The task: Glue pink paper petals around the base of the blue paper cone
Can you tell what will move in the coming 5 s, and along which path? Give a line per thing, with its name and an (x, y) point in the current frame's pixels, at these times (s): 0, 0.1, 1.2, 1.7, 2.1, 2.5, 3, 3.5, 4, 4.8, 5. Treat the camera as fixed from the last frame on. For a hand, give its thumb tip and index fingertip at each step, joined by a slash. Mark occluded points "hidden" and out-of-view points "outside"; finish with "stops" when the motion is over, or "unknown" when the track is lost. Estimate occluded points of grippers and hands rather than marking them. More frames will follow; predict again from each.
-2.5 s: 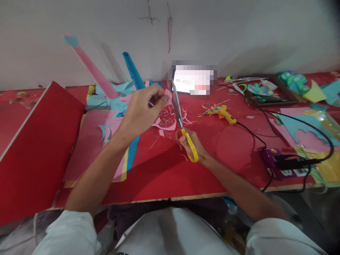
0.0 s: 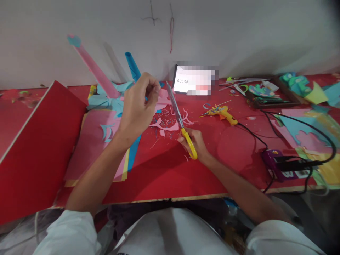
small pink paper heart: (159, 92) (160, 92) (175, 99) (172, 96) (172, 97) (174, 98) (172, 97) (169, 96) (166, 95) stops
left hand: (164, 85)/(159, 94) (164, 83)/(159, 94) (176, 99)/(173, 105) (177, 94)/(170, 99) (177, 96)/(171, 100) (178, 98)/(173, 101) (177, 97)/(168, 102) (174, 92)/(166, 99) (169, 90)/(164, 97) (167, 89)/(168, 93) (170, 90)/(166, 92)

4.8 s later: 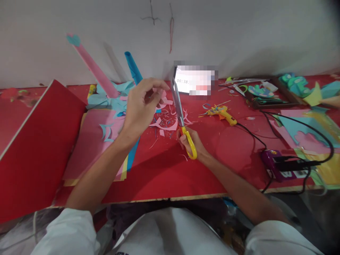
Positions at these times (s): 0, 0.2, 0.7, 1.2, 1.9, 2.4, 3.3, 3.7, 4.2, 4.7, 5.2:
left hand: (167, 88)/(167, 92) (170, 89)/(166, 92) (168, 88)/(160, 86) (169, 90)/(161, 88) (171, 92)/(166, 94) (170, 90)/(165, 93) (171, 93)/(164, 95) (173, 93)/(163, 96) (175, 94)/(163, 94) stops

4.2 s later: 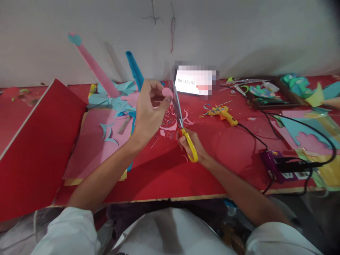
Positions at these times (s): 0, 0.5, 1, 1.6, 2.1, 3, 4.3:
small pink paper heart: (167, 93) (167, 94) (166, 94) (167, 95) (167, 94) (166, 93) (173, 99)
left hand: (176, 94)/(164, 94) (173, 96)/(164, 95) (174, 94)/(164, 94) (175, 95)/(164, 95) (176, 94)/(164, 93) (173, 91)/(168, 97) (174, 97)/(170, 108)

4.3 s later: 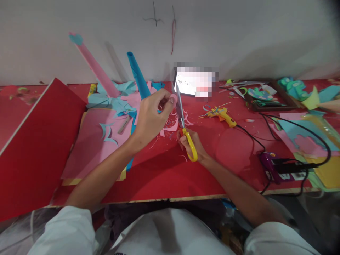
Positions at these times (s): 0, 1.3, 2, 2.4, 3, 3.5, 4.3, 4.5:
scissors with red and yellow handles: (184, 130) (184, 130) (167, 143) (160, 152) (153, 159) (152, 162) stops
small pink paper heart: (173, 99) (170, 96) (152, 76) (170, 88) (177, 100) (166, 123) stops
left hand: (174, 97)/(170, 108) (175, 91)/(167, 103) (150, 69)/(149, 90) (171, 84)/(169, 99) (177, 99)/(175, 107) (168, 122)/(166, 126) (164, 122)/(161, 124) (163, 124)/(161, 126)
right hand: (181, 137)/(180, 141) (179, 136)/(183, 141) (163, 148)/(174, 144) (162, 157)/(169, 150) (161, 165)/(160, 155) (172, 135)/(175, 145) (165, 121)/(166, 125) (165, 121)/(167, 125)

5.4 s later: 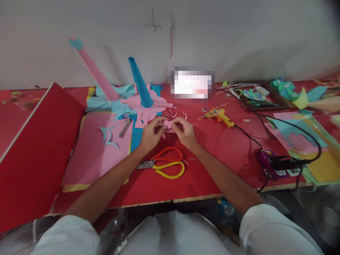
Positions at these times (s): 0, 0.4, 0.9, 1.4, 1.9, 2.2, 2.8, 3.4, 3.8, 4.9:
yellow hot glue gun: (219, 115) (219, 115) (219, 113) (215, 109) (198, 112) (199, 112) (193, 115) (192, 115) (192, 115) (209, 115)
left hand: (168, 127)/(167, 120) (170, 126)/(167, 129) (168, 125)/(164, 128) (168, 124)/(164, 127) (171, 125)/(165, 133) (171, 126)/(165, 134) stops
right hand: (171, 123)/(172, 127) (170, 125)/(171, 129) (214, 115)/(225, 114) (208, 115)/(218, 110) (188, 119)/(198, 119) (190, 119)/(197, 118) (188, 122)/(195, 122) (189, 124)/(194, 121) (190, 123)/(194, 121) (212, 114)/(214, 119)

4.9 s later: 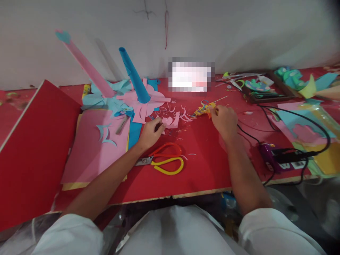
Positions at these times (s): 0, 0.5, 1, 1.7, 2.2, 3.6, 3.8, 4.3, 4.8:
small pink paper heart: (167, 121) (168, 121) (171, 122) (172, 122) (182, 120) (192, 128) stops
left hand: (167, 124)/(160, 129) (169, 124)/(165, 131) (171, 126)/(169, 132) (169, 123)/(166, 130) (161, 117)/(161, 122) (181, 127)/(183, 127) (178, 129)/(185, 127) (178, 131)/(188, 128) (178, 132)/(189, 129)
right hand: (211, 108)/(214, 113) (172, 126)/(172, 128) (174, 123)/(176, 127) (176, 124)/(178, 126) (186, 122)/(187, 124) (207, 115)/(214, 111) (209, 115)/(218, 109) (208, 120)/(210, 113) (210, 120)/(210, 114)

